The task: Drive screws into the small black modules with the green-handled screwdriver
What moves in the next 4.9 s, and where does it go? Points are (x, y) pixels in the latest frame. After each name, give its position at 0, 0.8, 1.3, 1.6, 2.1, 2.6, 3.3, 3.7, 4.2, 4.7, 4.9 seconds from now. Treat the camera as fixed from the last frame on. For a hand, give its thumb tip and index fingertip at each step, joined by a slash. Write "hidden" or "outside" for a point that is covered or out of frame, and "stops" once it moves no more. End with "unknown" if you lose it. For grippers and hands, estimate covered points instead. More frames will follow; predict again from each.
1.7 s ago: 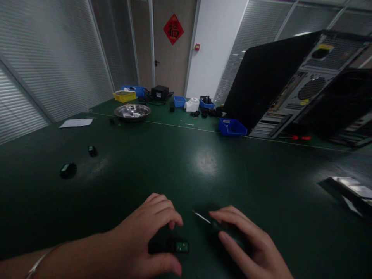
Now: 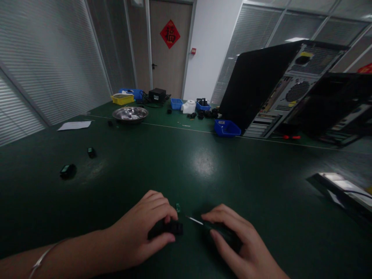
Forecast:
green-handled screwdriver: (216, 230) (200, 216) (188, 204) (181, 213) (180, 221) (181, 221) (177, 219) (177, 218) (177, 219) (177, 224) (183, 218)
small black module: (169, 228) (163, 219) (164, 221) (161, 227) (156, 242) (158, 236) (154, 234) (154, 236) (154, 236) (153, 232) (152, 225)
tiny green circuit board: (178, 208) (178, 208) (178, 208) hidden hidden hidden hidden hidden hidden hidden (165, 208)
left hand: (169, 237)/(174, 229) (155, 217)/(175, 207) (164, 225)/(171, 205) (172, 242)/(174, 196) (168, 242)/(179, 202) (168, 233)/(178, 197) (165, 230)/(177, 196) (165, 231)/(178, 196) (166, 231)/(179, 198) (164, 226)/(173, 190) (162, 223)/(172, 189)
right hand: (212, 231)/(203, 225) (195, 222)/(188, 217) (180, 216)/(176, 207) (174, 228)/(164, 217) (172, 234)/(164, 225) (176, 231)/(167, 222) (173, 228)/(161, 220) (172, 225)/(160, 218) (172, 223)/(159, 215) (174, 230)/(162, 224) (177, 223)/(164, 214)

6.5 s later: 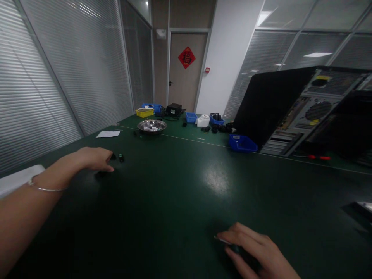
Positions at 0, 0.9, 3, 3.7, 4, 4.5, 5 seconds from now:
green-handled screwdriver: (234, 247) (238, 249) hidden hidden (226, 238) (228, 236) (227, 239)
small black module: (101, 174) (178, 245) (184, 230) (186, 233) (184, 233) (188, 235) (185, 227)
left hand: (111, 163)/(107, 164) (182, 269)/(193, 240) (182, 234)/(185, 234) (183, 238)/(187, 235) (181, 236)/(184, 234) (177, 235)/(202, 237) (182, 232)/(191, 231)

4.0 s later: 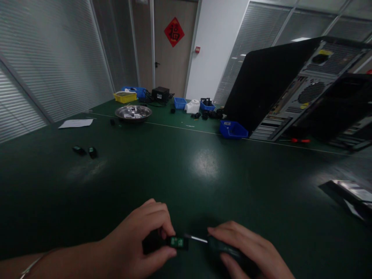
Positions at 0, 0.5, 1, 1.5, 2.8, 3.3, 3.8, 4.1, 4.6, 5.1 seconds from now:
green-handled screwdriver: (220, 246) (223, 246) (221, 249) (221, 252) (219, 247) outside outside outside outside outside
small black module: (170, 243) (173, 247) (170, 235) (172, 243) (168, 240) (168, 240) (173, 251) (176, 264) (176, 272) (174, 271)
left hand: (166, 246)/(170, 244) (160, 246)/(191, 246) (167, 240)/(178, 239) (170, 248)/(185, 245) (168, 244)/(182, 243) (172, 249)/(183, 245) (179, 269)/(188, 262) outside/(189, 278) outside outside
right hand: (225, 254)/(209, 237) (227, 252)/(212, 234) (225, 253)/(209, 235) (223, 257)/(206, 238) (223, 254)/(211, 236) outside outside outside outside outside

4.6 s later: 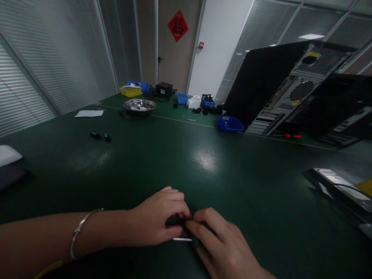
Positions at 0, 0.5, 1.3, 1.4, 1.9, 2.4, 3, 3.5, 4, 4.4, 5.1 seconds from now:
green-handled screwdriver: (196, 243) (191, 247) (220, 235) (224, 231) (219, 237) (217, 236) (220, 238) (220, 237) (214, 211) (219, 214) (220, 187)
small black module: (177, 221) (176, 221) (181, 221) (176, 212) (116, 152) (112, 155) (133, 169) (114, 148) (106, 150) stops
small black module: (107, 137) (107, 137) (107, 137) (107, 137) (106, 136) (104, 135) (125, 168) (141, 177) (159, 187) (173, 195) (187, 207)
left hand: (184, 233)/(185, 226) (182, 231)/(185, 225) (183, 234)/(186, 224) (179, 220)/(183, 213) (116, 151)/(123, 154) (111, 138)/(112, 132) (133, 175)/(142, 175) (115, 151)/(123, 150) (168, 204)/(197, 197) (172, 197)/(184, 193) (187, 208)/(197, 204)
right hand: (198, 234)/(184, 227) (194, 238)/(185, 231) (216, 228)/(200, 214) (219, 225)/(203, 214) (211, 231)/(196, 226) (209, 232)/(195, 228) (212, 232)/(197, 228) (212, 235)/(198, 228) (210, 210)/(199, 185) (210, 208)/(201, 185) (216, 195)/(211, 173)

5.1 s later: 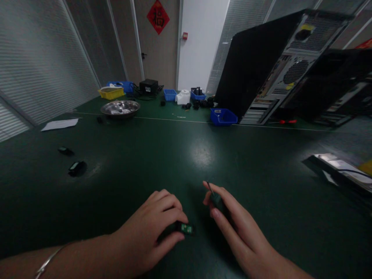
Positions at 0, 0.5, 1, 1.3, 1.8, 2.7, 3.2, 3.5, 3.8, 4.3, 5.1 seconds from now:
green-handled screwdriver: (217, 201) (210, 209) (208, 214) (208, 218) (208, 219) (207, 223) (205, 228) (204, 229) (205, 228) (207, 225) (207, 225)
small black module: (181, 228) (163, 202) (168, 198) (169, 200) (167, 202) (170, 203) (171, 204) (171, 205) (172, 203) (171, 195) (169, 197)
left hand: (178, 234)/(190, 227) (166, 217)/(176, 214) (166, 215)/(175, 210) (168, 214)/(175, 213) (168, 216)/(175, 213) (172, 224)/(181, 215) (176, 224)/(181, 216) (175, 224)/(182, 215) (176, 226)/(183, 216) (169, 208)/(181, 202) (175, 229)/(170, 204)
right hand: (212, 212)/(204, 184) (210, 218)/(194, 200) (208, 223)/(189, 207) (205, 224)/(186, 206) (207, 225)/(185, 208) (208, 227)/(185, 209) (208, 230)/(183, 214) (207, 227)/(183, 214) (206, 224)/(182, 215) (206, 224)/(183, 209) (206, 227)/(183, 210)

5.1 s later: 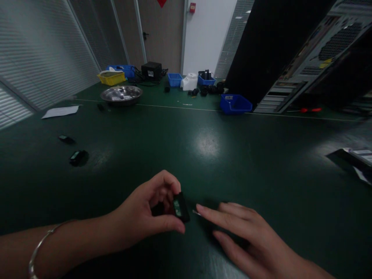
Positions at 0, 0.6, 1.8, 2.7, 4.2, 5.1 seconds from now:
small black module: (180, 207) (183, 210) (184, 206) (185, 206) (185, 211) (186, 213)
left hand: (184, 231)/(178, 202) (177, 221)/(188, 206) (183, 215)/(191, 204) (186, 219)/(192, 205) (187, 224)/(187, 210) (188, 227)/(189, 212)

